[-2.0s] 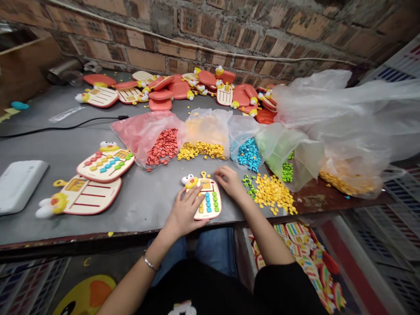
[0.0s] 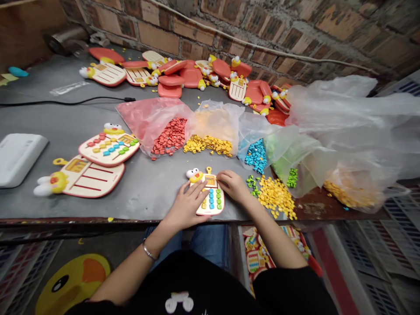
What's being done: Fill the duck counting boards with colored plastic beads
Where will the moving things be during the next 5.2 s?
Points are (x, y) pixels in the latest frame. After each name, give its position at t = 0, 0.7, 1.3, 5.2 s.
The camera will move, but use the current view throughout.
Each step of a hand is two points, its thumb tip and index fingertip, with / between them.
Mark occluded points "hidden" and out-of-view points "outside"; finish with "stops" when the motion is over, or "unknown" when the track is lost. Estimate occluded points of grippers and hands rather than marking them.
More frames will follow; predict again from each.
left hand: (210, 216)/(210, 193) (210, 215)/(210, 193) (210, 215)/(210, 193) (200, 69)/(197, 61)

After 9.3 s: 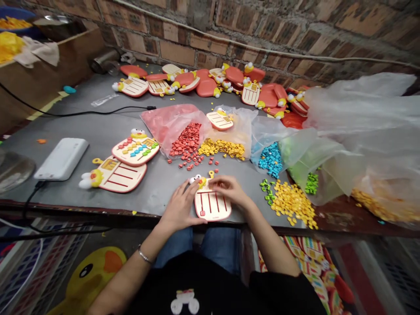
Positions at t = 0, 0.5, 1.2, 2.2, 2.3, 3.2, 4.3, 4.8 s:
red plastic bead: hidden (221, 180) (200, 195) (202, 207) stops
red plastic bead: hidden hidden hidden (220, 178) (221, 179) (202, 202) stops
red plastic bead: hidden hidden hidden hidden hidden (213, 176) (203, 197) (203, 197)
right hand: (211, 189)/(206, 183) (222, 178)/(219, 177) (203, 197)/(201, 201) (221, 182)/(217, 178) (223, 184)/(217, 180) (210, 179)/(207, 180) (213, 191)/(214, 194) (224, 161)/(221, 157)

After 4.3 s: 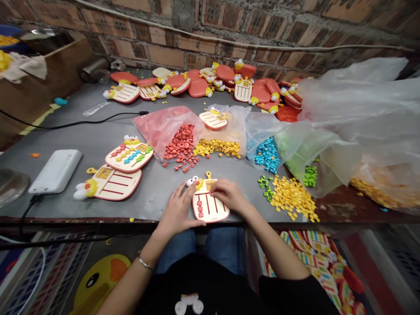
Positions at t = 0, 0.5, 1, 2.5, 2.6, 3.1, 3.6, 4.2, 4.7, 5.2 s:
yellow plastic bead: hidden (221, 157) (226, 173) (213, 189) (206, 193) (208, 215) stops
yellow plastic bead: hidden hidden hidden hidden hidden (209, 151) (220, 164) (221, 190) (205, 204) (206, 206)
left hand: (205, 223)/(198, 183) (203, 220)/(202, 189) (211, 218)/(209, 189) (211, 221)/(207, 186) (210, 221)/(207, 186) (210, 221)/(207, 187) (210, 221)/(207, 187) (211, 222)/(208, 186) (211, 222)/(208, 188) (211, 222)/(210, 196)
right hand: (210, 192)/(210, 195) (220, 161)/(216, 157) (225, 173)/(223, 173) (215, 192)/(211, 188) (210, 194)/(207, 193) (208, 155)/(205, 153) (219, 166)/(217, 166) (222, 193)/(221, 196) (206, 205)/(206, 206) (211, 157)/(206, 156)

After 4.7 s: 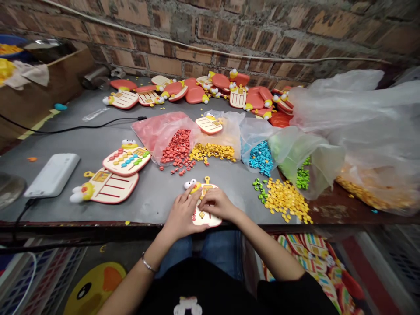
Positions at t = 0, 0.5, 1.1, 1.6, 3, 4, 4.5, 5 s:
yellow plastic bead: hidden (204, 156) (216, 187) (216, 197) (202, 207) stops
yellow plastic bead: hidden hidden hidden hidden (225, 175) (200, 200) stops
left hand: (206, 225)/(203, 191) (206, 225)/(205, 199) (207, 226)/(203, 209) (208, 227)/(203, 207) (208, 226)/(204, 205) (207, 226)/(203, 191) (205, 225)/(204, 200) (206, 225)/(202, 190)
right hand: (201, 208)/(201, 209) (207, 161)/(202, 160) (217, 187)/(214, 187) (217, 197)/(214, 199) (224, 175)/(224, 173) (203, 201)/(199, 201) (253, 163)/(250, 160) (251, 167)/(250, 165)

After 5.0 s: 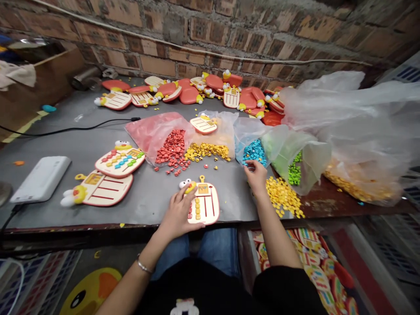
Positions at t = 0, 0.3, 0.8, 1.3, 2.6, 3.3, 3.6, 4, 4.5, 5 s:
blue plastic bead: (246, 165) (234, 172) (210, 186) (209, 195) (207, 215) stops
blue plastic bead: hidden (220, 171) (220, 171) (220, 171) (212, 192) (207, 210) stops
blue plastic bead: hidden hidden hidden hidden hidden hidden (248, 163) (211, 184) (212, 187) (205, 199)
left hand: (202, 224)/(198, 189) (202, 224)/(198, 188) (202, 224)/(198, 188) (202, 223)/(198, 189) (202, 223)/(199, 188) (200, 221)/(201, 193) (202, 220)/(203, 197) (204, 222)/(207, 205) (205, 223)/(207, 203) (204, 222)/(207, 194)
right hand: (245, 165)/(244, 163) (236, 173)/(232, 171) (209, 186)/(208, 191) (209, 196)/(207, 200) (212, 195)/(211, 197) (248, 166)/(246, 165) (246, 166)/(244, 165) (215, 184)/(211, 181) (213, 188)/(209, 188) (208, 201)/(205, 198)

